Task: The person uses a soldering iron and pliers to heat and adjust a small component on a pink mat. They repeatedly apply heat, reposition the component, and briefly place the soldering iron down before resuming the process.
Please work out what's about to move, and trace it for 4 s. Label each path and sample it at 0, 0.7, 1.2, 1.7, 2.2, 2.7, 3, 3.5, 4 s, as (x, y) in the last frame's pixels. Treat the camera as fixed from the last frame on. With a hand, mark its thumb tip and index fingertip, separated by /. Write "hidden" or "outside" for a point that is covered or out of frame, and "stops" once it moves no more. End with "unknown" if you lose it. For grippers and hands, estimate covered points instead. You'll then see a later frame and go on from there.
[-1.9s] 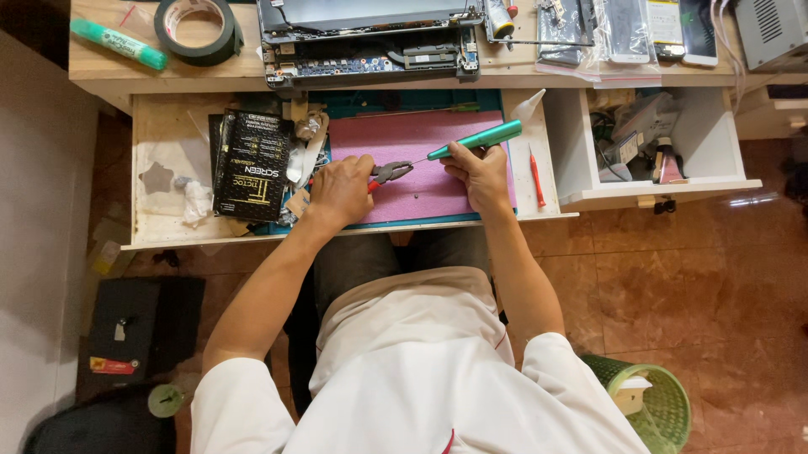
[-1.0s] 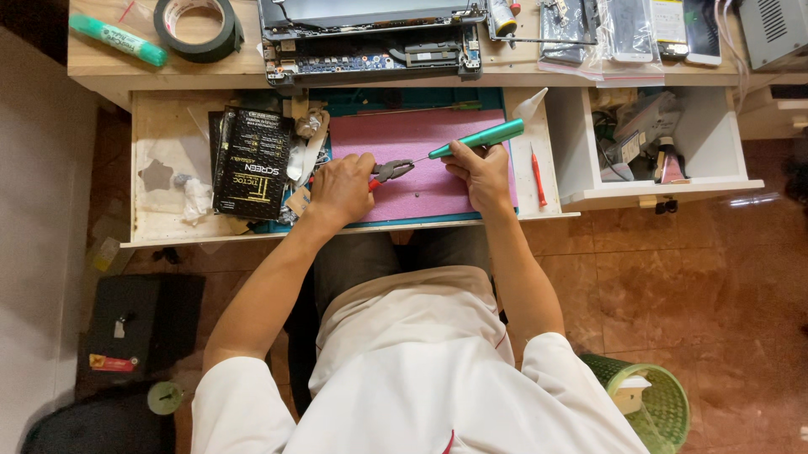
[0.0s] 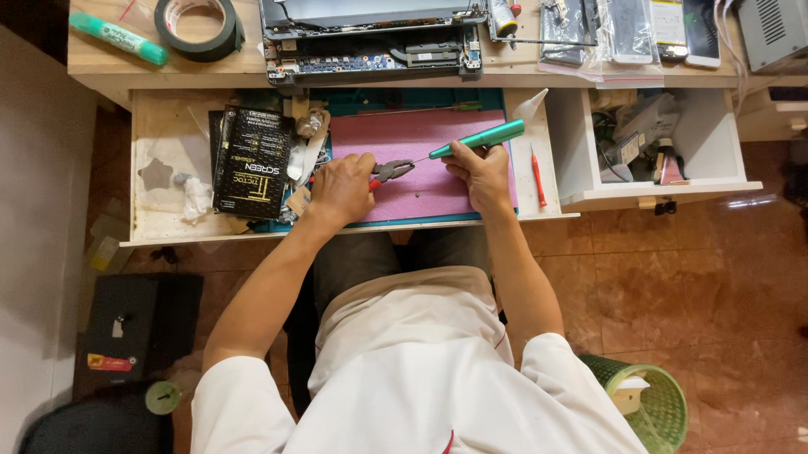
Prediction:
teal cordless soldering iron: (478, 139) (512, 136) (512, 125) (469, 109) (429, 141) stops
small red screwdriver: (538, 178) (538, 178) (538, 178) (538, 178) (538, 178) (535, 161) (544, 141) (447, 168) (446, 164)
right hand: (449, 142)/(463, 145) (496, 135)/(503, 122) (522, 113)/(513, 93) (465, 128)/(471, 100) (424, 151)/(427, 128) (531, 168)/(539, 158) (549, 151)/(544, 137) (455, 177)/(454, 168) (441, 173)/(441, 166)

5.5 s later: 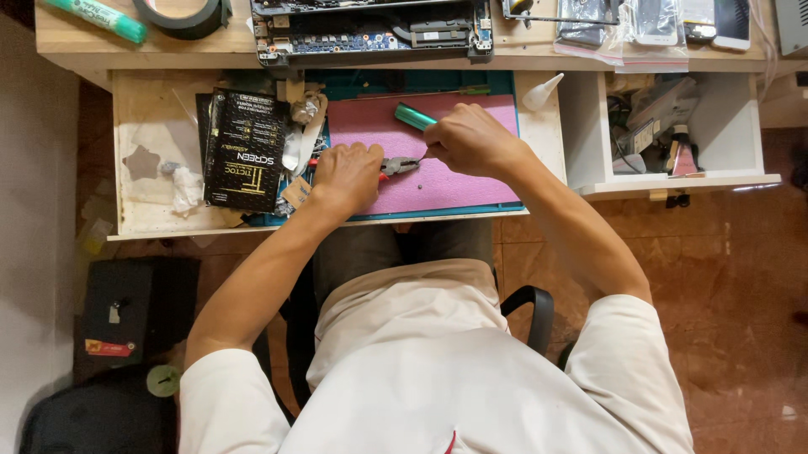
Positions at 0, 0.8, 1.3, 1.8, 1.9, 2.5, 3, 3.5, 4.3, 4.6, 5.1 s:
left hand: (373, 182)/(369, 165) (374, 172)/(371, 164) (373, 168)/(373, 166) (374, 167)/(374, 165) (374, 166)/(374, 165) (372, 171)/(372, 164) stops
right hand: (433, 151)/(436, 153) (436, 154)/(438, 153) (434, 157)/(442, 162) (439, 160)/(449, 164) (453, 165)/(453, 167) (444, 159)/(450, 167) (443, 154)/(443, 162) (439, 160)/(439, 155) (434, 168)/(431, 154) (451, 159)/(455, 152) (421, 159)/(428, 163)

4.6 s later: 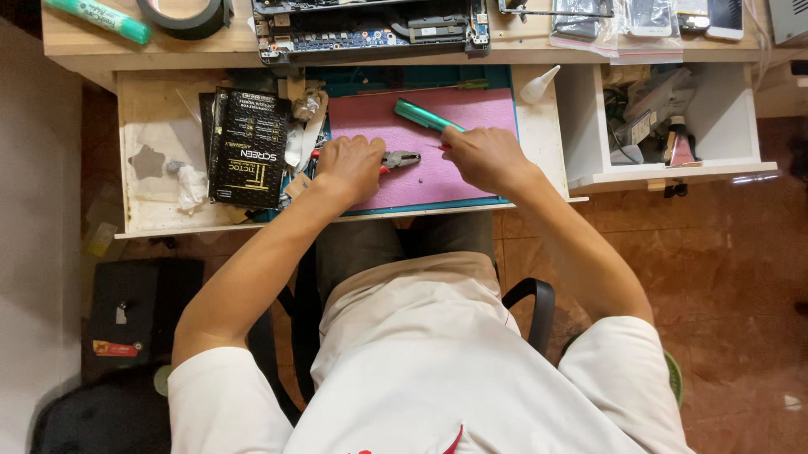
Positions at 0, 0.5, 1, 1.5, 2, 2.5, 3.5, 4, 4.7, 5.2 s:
small red screwdriver: (444, 148) (437, 141) (460, 137) (534, 5) (504, 28) (551, 6) (428, 159) (542, 39) (526, 14) (490, 128)
right hand: (451, 154)/(454, 147) (421, 155)/(428, 159) (442, 143)/(444, 145) (541, 18)/(533, 24) (539, 31)/(524, 44) (537, 3)/(537, 19) (424, 160)/(423, 160) (524, 58)/(520, 57) (518, 17)/(525, 37) (491, 134)/(490, 122)

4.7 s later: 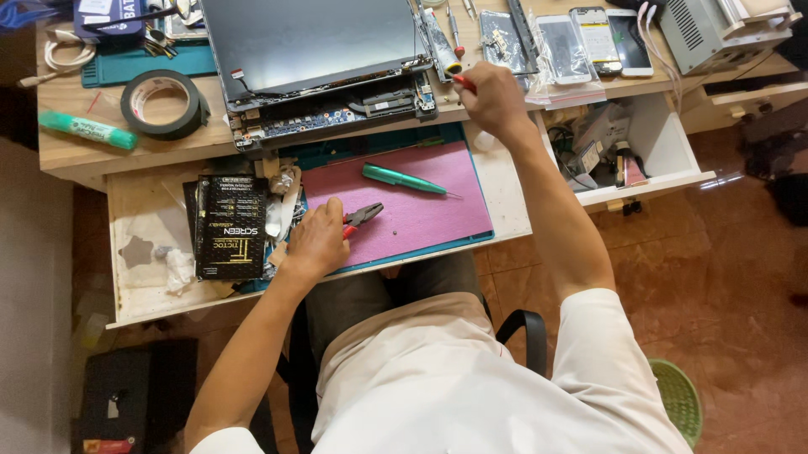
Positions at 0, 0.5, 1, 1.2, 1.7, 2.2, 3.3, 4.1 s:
small red screwdriver: (463, 82) (451, 178) stops
tiny dark metal component: (394, 232) (394, 232) (395, 233) (397, 230) (400, 223) (403, 216) (406, 204) (395, 206)
left hand: (338, 235)/(336, 220) (341, 238)/(336, 221) (340, 240)/(333, 226) (341, 241)/(334, 226) (354, 239)/(347, 230) (354, 243)/(350, 234) (354, 240)/(350, 234) (358, 237)/(353, 232)
right hand: (458, 84)/(467, 100) (454, 182)/(451, 172) (398, 235)/(398, 231) (395, 235)/(396, 232) (411, 207)/(408, 212) (407, 214)/(407, 206) (408, 202)/(408, 195) (394, 206)/(394, 199)

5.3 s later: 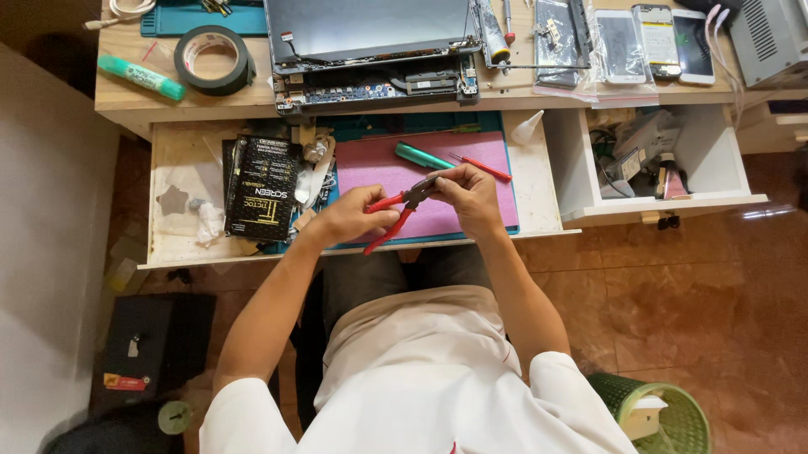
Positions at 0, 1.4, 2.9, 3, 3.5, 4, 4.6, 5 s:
left hand: (397, 218)/(390, 214) (402, 215)/(397, 212) (397, 220)/(388, 198) (392, 218)/(386, 191) (379, 191)/(380, 185) (379, 190)/(381, 182) (398, 209)/(387, 196) (399, 215)/(401, 205)

